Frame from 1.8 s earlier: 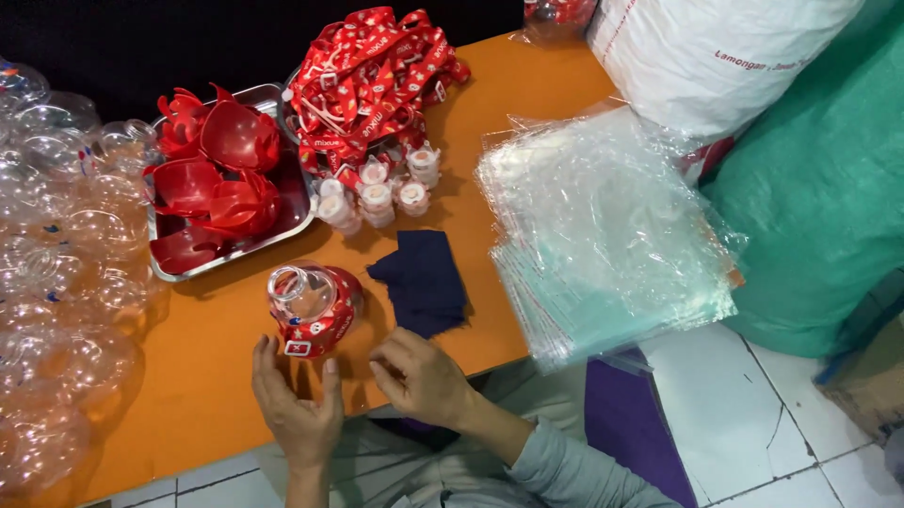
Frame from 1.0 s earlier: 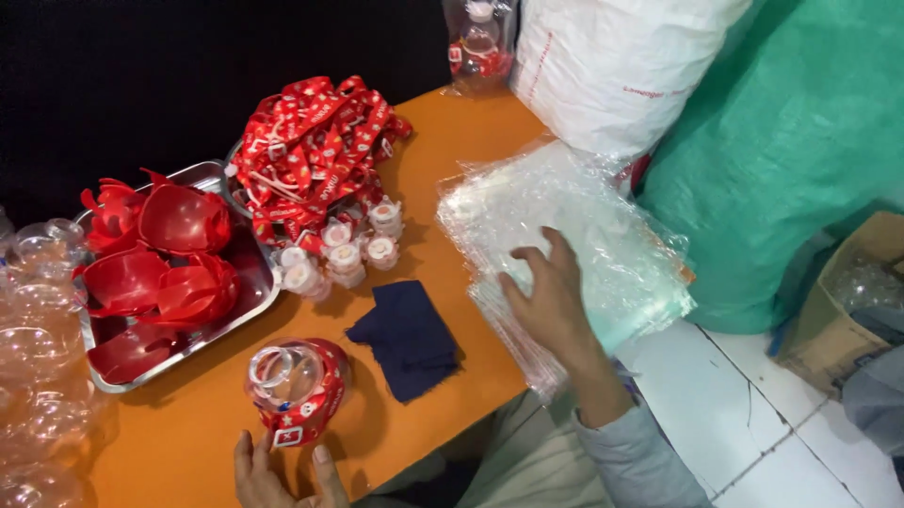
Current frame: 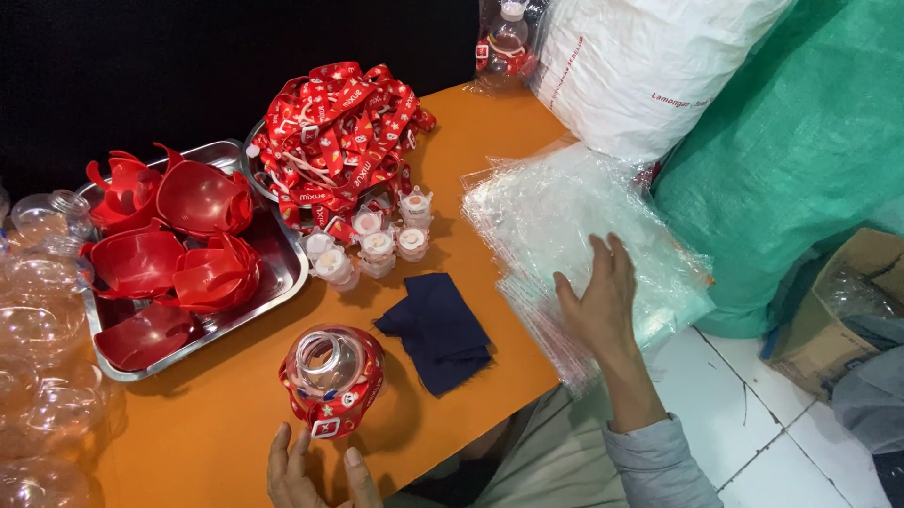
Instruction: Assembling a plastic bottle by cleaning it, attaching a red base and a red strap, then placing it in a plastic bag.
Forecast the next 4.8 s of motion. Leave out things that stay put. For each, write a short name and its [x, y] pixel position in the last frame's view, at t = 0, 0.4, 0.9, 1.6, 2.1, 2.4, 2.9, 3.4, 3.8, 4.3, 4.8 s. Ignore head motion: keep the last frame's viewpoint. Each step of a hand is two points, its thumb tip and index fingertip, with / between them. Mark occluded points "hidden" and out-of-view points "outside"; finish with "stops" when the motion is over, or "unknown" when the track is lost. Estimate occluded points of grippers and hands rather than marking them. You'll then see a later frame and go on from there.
clear plastic bottle with red base and strap: [333, 375] [333, 375] [333, 375] [333, 375] [333, 375] [333, 375] [409, 350] [506, 338] [457, 367] [470, 367] [466, 421]
clear plastic bag: [593, 240] [593, 241] [546, 245] [435, 372] [345, 443] outside [234, 444] [280, 468] [283, 470] [318, 420] [317, 398]
left hand: [347, 447]/[301, 434] [346, 448]/[296, 435] [374, 505]/[375, 477] [399, 493]/[324, 454] outside outside [108, 475]/[113, 465] [310, 404]/[293, 377] outside/[311, 490] [386, 507]/[373, 458] [362, 446]/[366, 429]
right hand: [559, 276]/[591, 240] [609, 272]/[601, 254] [579, 326]/[567, 295] [518, 377]/[499, 366] [462, 405]/[430, 408] [320, 414]/[333, 315] [387, 361]/[390, 320] [528, 327]/[519, 288] [476, 359]/[463, 318] [496, 366]/[484, 321] [497, 416]/[471, 357]

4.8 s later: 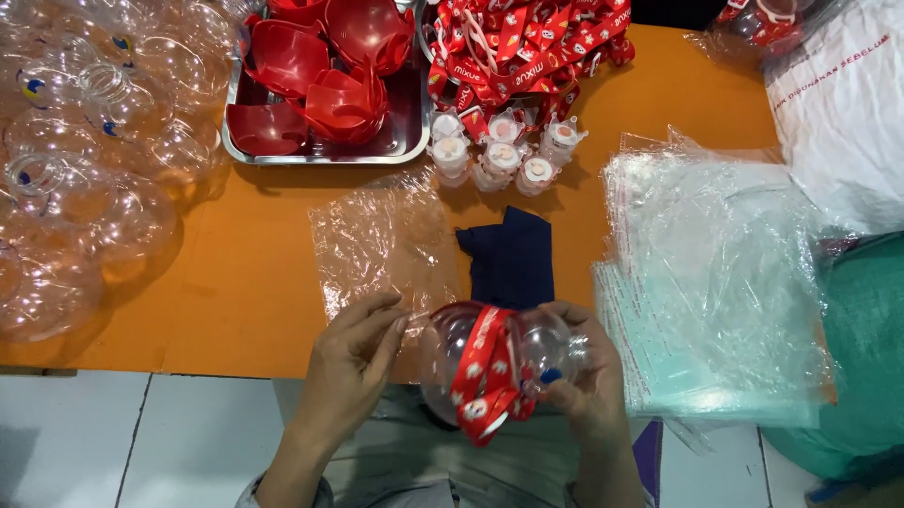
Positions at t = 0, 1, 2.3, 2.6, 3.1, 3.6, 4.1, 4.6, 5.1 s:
clear plastic bottle with red base and strap: [497, 364] [470, 360] [490, 319] [496, 322] [500, 310] [491, 305] [490, 308] [500, 298] [511, 298]
clear plastic bag: [384, 261] [368, 225] [519, 162] [533, 155] [484, 173] [444, 209] [451, 238] [471, 236] [502, 229]
left hand: [401, 327]/[411, 315] [416, 292]/[421, 276] [410, 345]/[390, 283] [407, 321]/[406, 295] [409, 329]/[410, 330] [404, 349]/[408, 346] [434, 361]/[443, 350] [469, 378]/[472, 355] [472, 349]/[459, 345]
right hand: [544, 382]/[545, 312] [470, 417]/[495, 327] [497, 367]/[514, 287] [510, 363]/[524, 288] [518, 351]/[536, 285] [490, 353]/[532, 281] [473, 350]/[519, 272] [492, 331]/[531, 272] [540, 322]/[554, 283]

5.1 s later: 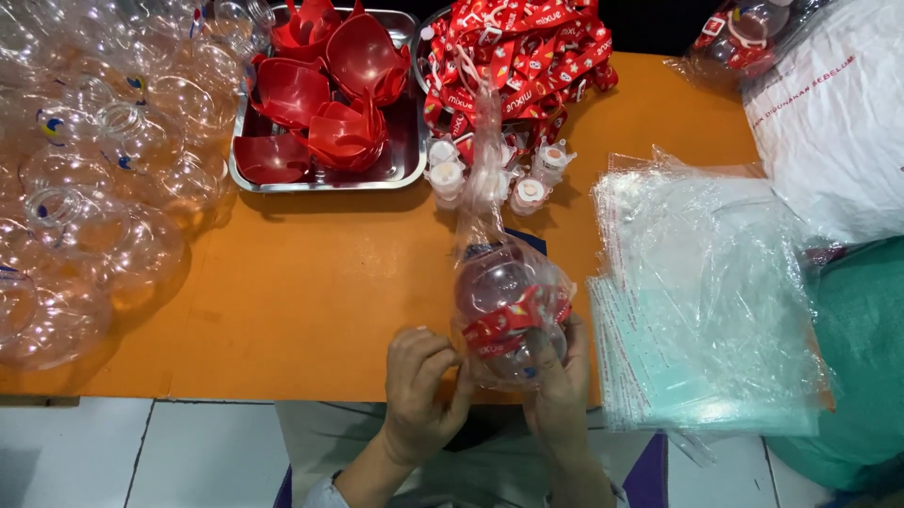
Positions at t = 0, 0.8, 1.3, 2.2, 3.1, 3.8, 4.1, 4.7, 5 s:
clear plastic bottle with red base and strap: [508, 313] [519, 305] [516, 305] [533, 296] [523, 308] [490, 304] [501, 299] [505, 288] [507, 281]
clear plastic bag: [497, 247] [478, 247] [502, 246] [547, 257] [515, 289] [460, 305] [488, 307] [527, 290] [531, 290]
left hand: [472, 362]/[459, 359] [568, 367]/[535, 304] [569, 410]/[585, 378] [525, 381]/[520, 377] [582, 426]/[578, 419] [550, 411]/[535, 401] [523, 468]/[486, 413] [542, 414]/[535, 415] [559, 430]/[552, 420]
right hand: [536, 335]/[549, 298] [548, 351]/[574, 324] [604, 335]/[544, 316] [598, 320]/[562, 288] [524, 383]/[566, 337] [553, 368]/[528, 323] [498, 352]/[549, 304] [544, 332]/[550, 323] [539, 342]/[549, 330]

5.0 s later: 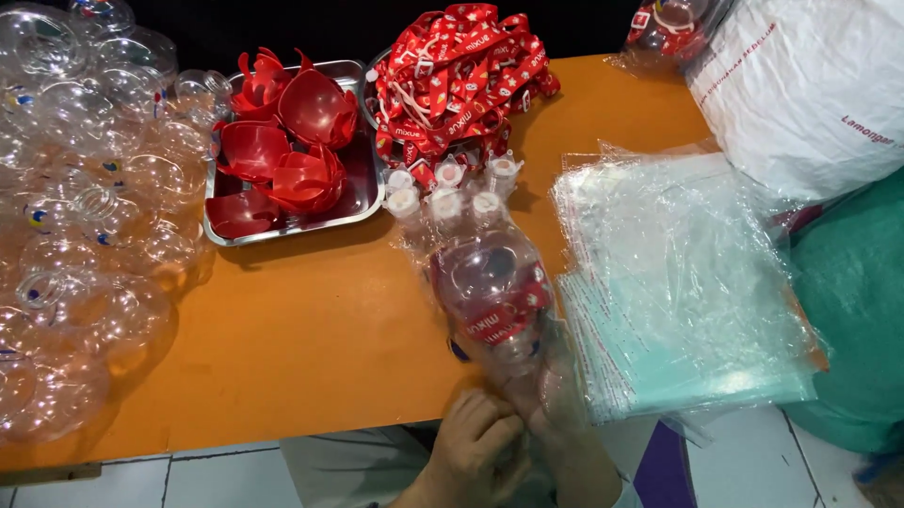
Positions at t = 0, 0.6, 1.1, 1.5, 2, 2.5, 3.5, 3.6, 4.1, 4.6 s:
clear plastic bottle with red base and strap: [493, 296] [492, 296] [435, 310] [393, 318] [416, 310] stops
clear plastic bag: [494, 303] [499, 332] [417, 347] [341, 341] [358, 318] [404, 309] [417, 309] [412, 309] [404, 312] [388, 320]
left hand: [526, 436]/[518, 428] [546, 457]/[529, 466] [412, 426]/[410, 444] [288, 363]/[282, 420] [289, 335]/[261, 295] [406, 318]/[385, 283] [421, 302]/[398, 277] [414, 308]/[398, 274] [414, 306]/[394, 278] [346, 348]/[351, 335]
right hand: [517, 353]/[526, 339] [518, 344]/[527, 320] [390, 352]/[430, 278] [346, 377]/[350, 286] [423, 341]/[418, 291] [444, 315]/[424, 296] [445, 301]/[432, 289] [447, 303]/[436, 290] [429, 312]/[427, 299] [432, 337]/[432, 313]

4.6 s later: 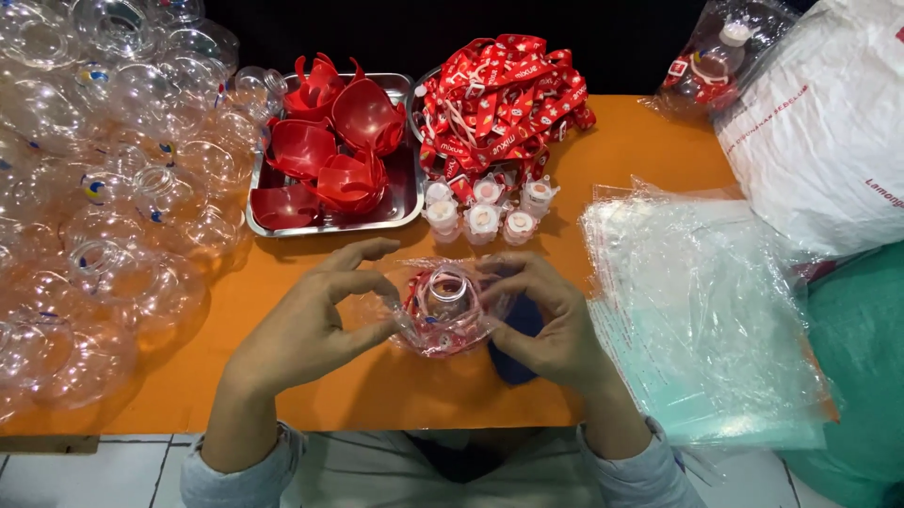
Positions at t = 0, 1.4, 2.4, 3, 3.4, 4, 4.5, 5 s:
clear plastic bottle with red base and strap: [445, 306] [445, 306] [438, 315] [434, 311] [424, 334] [413, 382] [432, 363] [448, 333]
clear plastic bag: [441, 303] [432, 304] [436, 290] [410, 270] [395, 300] [388, 352] [413, 323] [447, 297]
left hand: [398, 325]/[402, 315] [374, 262]/[367, 300] [394, 297]/[393, 293] [376, 276]/[389, 282] [356, 274]/[384, 272] [358, 295]/[381, 299] [347, 284]/[365, 252] [474, 368]/[430, 282]
right hand: [482, 323]/[484, 300] [506, 258]/[507, 290] [519, 293]/[515, 265] [464, 273]/[465, 280] [450, 307]/[466, 273] [429, 367]/[412, 329] [456, 355]/[436, 315] [474, 319]/[475, 285]

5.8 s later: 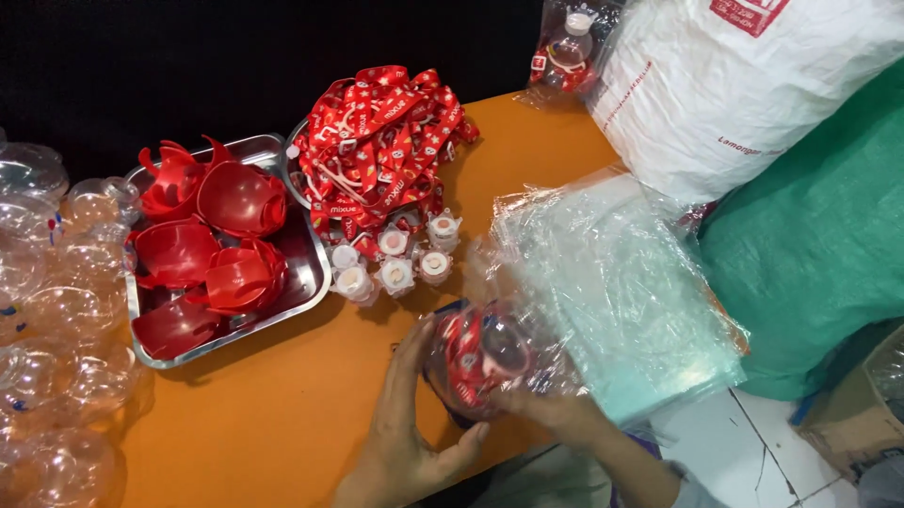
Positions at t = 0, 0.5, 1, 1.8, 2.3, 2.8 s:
clear plastic bottle with red base and strap: [483, 357] [579, 194] [546, 115] [505, 70] [498, 81] [498, 81]
clear plastic bag: [497, 339] [589, 174] [549, 98] [507, 54] [498, 60] [498, 60]
left hand: [485, 422]/[432, 326] [573, 289]/[537, 207] [591, 272]/[554, 224] [566, 266]/[548, 231] [568, 275]/[549, 233] [565, 268]/[561, 247]
right hand: [498, 393]/[507, 353] [538, 215]/[556, 195] [523, 114]/[558, 94] [471, 89]/[547, 67] [496, 136]/[533, 107] [583, 361]/[571, 328]

